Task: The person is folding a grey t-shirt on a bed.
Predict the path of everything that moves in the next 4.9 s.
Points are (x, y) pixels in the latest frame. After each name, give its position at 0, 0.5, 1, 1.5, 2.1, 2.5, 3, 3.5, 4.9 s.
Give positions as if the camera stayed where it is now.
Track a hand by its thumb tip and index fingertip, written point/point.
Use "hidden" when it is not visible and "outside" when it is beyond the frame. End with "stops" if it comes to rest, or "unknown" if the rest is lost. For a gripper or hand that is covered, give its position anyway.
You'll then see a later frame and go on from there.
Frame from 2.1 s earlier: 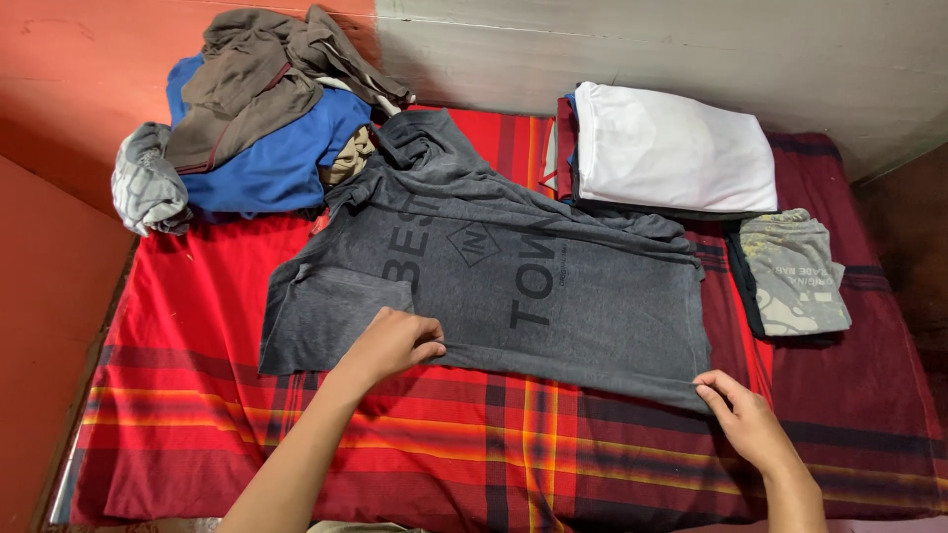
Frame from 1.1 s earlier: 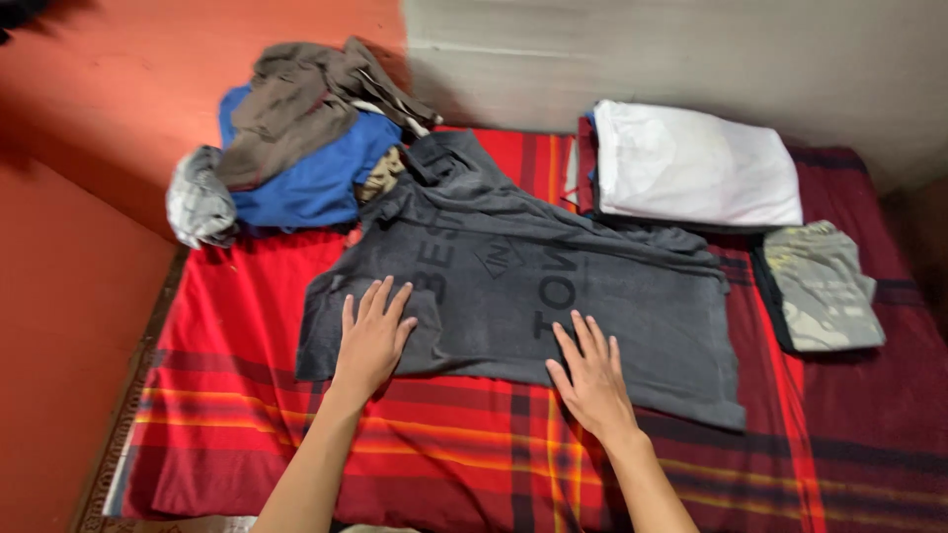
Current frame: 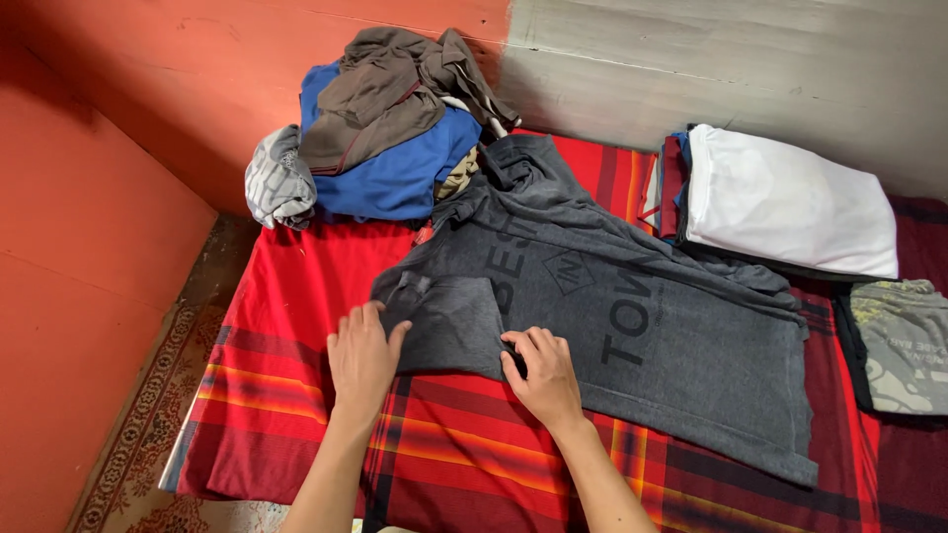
dark grey printed t-shirt: (575, 301) (573, 299) (574, 300) (575, 301) (578, 306) (582, 302) (583, 322) (581, 325) (575, 319)
left hand: (407, 323)/(378, 310) (392, 290)/(378, 291) (401, 260)/(386, 263) (439, 374)/(444, 348) (397, 374)/(443, 331) (410, 345)/(435, 317) (393, 396)/(418, 371) (389, 299)/(379, 288) (440, 214)/(425, 214)
right hand: (502, 354)/(504, 340) (504, 353)/(505, 337) (506, 354)/(506, 338) (566, 371)/(567, 354) (771, 468)/(756, 434) (788, 458)/(769, 429) (816, 515)/(789, 484) (630, 406)/(623, 386) (506, 341)/(499, 308)

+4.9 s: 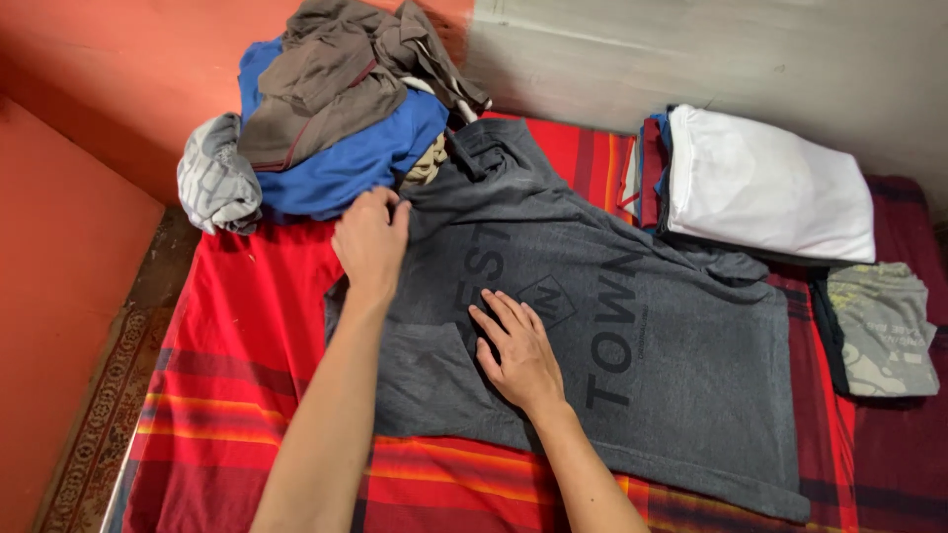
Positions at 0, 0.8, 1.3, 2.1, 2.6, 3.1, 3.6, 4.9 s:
left hand: (409, 204)/(392, 204) (417, 292)/(427, 255) (366, 311)/(357, 292) (359, 300)/(351, 283) (344, 377)/(316, 383) (327, 373)/(306, 380) (356, 301)/(341, 306) (428, 368)/(424, 330)
right hand: (481, 342)/(474, 307) (480, 338)/(473, 305) (470, 325)/(472, 311) (457, 312)/(460, 302) (447, 376)/(459, 328) (446, 381)/(457, 335) (443, 381)/(447, 334) (758, 446)/(766, 426)

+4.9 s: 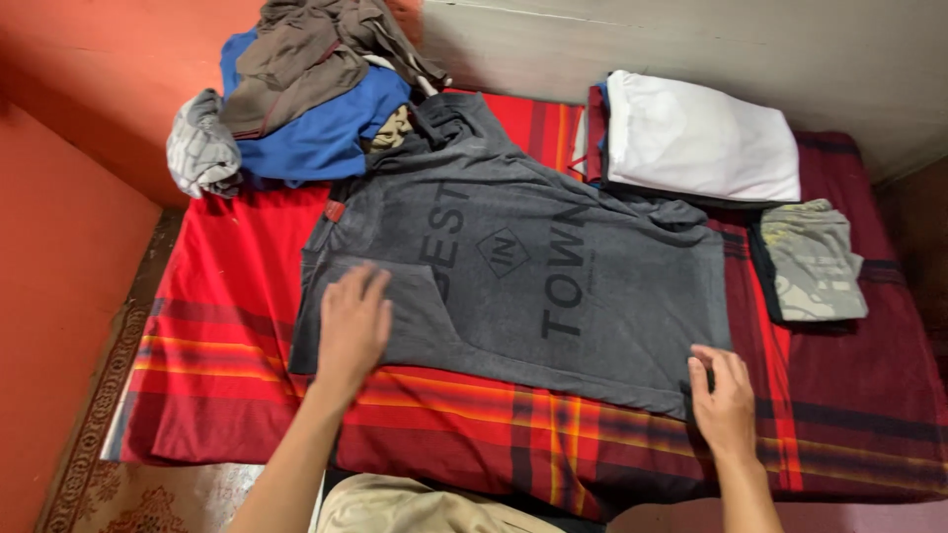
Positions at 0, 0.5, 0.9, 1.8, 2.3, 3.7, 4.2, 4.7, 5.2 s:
left hand: (391, 306)/(386, 273) (553, 373)/(543, 365) (557, 373)/(545, 360) (524, 369)/(531, 355) (389, 371)/(407, 329) (351, 301)/(382, 291) (327, 334)/(358, 313) (307, 338)/(337, 330) (341, 242)/(355, 231)
right hand: (691, 360)/(699, 344) (710, 399)/(713, 397) (708, 412)/(712, 404) (644, 375)/(653, 336) (630, 403)/(630, 377) (626, 399)/(633, 361) (710, 409)/(664, 366) (732, 423)/(680, 389) (718, 350)/(712, 343)

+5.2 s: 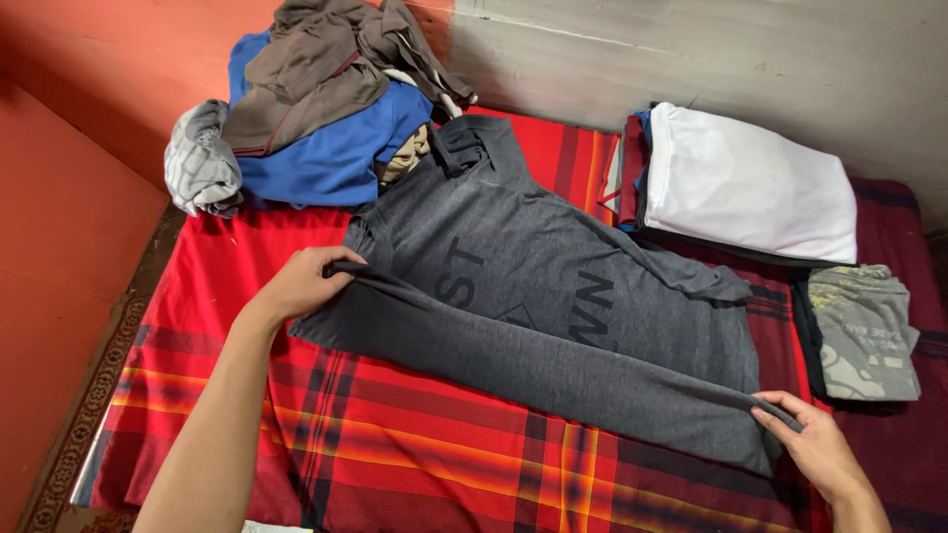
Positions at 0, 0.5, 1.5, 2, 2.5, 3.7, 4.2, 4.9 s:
dark grey printed t-shirt: (526, 317) (531, 305) (521, 306) (518, 298) (517, 298) (529, 299) (528, 317) (531, 312)
left hand: (347, 280)/(363, 266) (346, 243)/(333, 248) (415, 311)/(398, 264) (414, 311)/(397, 262) (409, 315)/(391, 265) (341, 334)/(362, 302) (333, 376)/(355, 337) (406, 303)/(393, 282)
right hand: (753, 417)/(747, 406) (768, 381)/(761, 378) (497, 354)/(527, 307) (708, 386)/(748, 353) (761, 420)/(785, 421) (764, 451)/(752, 415) (745, 472)/(739, 442) (544, 356)/(558, 311)

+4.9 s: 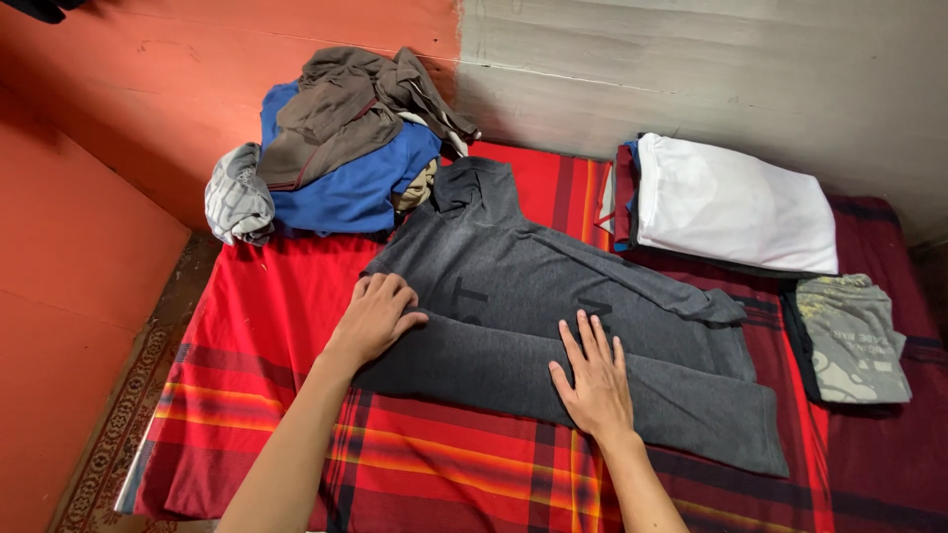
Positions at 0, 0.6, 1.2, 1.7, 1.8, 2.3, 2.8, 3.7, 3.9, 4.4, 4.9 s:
left hand: (424, 316)/(412, 297) (410, 324)/(416, 300) (432, 343)/(414, 300) stops
right hand: (552, 364)/(564, 322) (554, 365)/(568, 322) (593, 387)/(627, 343) (738, 388)/(746, 372) (750, 386)/(761, 381) (743, 408)/(779, 418) (760, 421)/(780, 429) (565, 389)/(595, 343) (661, 401)/(705, 363) (545, 387)/(573, 337) (711, 386)/(763, 383)

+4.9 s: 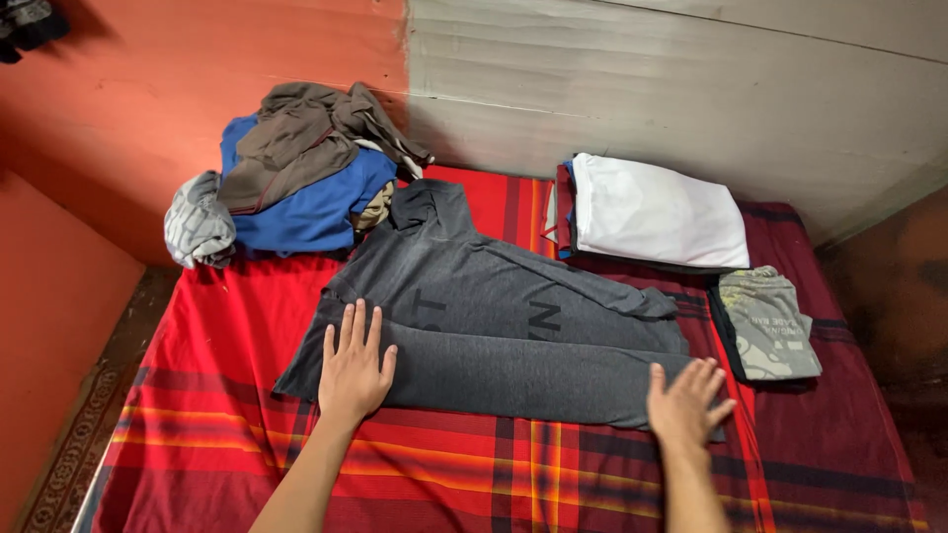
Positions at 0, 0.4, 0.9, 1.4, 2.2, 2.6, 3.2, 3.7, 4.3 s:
left hand: (391, 348)/(373, 307) (391, 347)/(374, 307) (476, 370)/(472, 359) (580, 414)/(582, 406) (593, 421)/(596, 411) (595, 419)/(602, 403) (593, 412)/(588, 406) (554, 376)/(543, 327) (561, 343)/(552, 334)
right hand: (656, 364)/(701, 357) (518, 380)/(537, 331) (697, 425)/(712, 411) (723, 421)/(726, 408) (687, 424)/(682, 411) (625, 415)/(626, 398) (715, 417)/(707, 403) (623, 372)/(651, 333) (689, 345)/(696, 344)

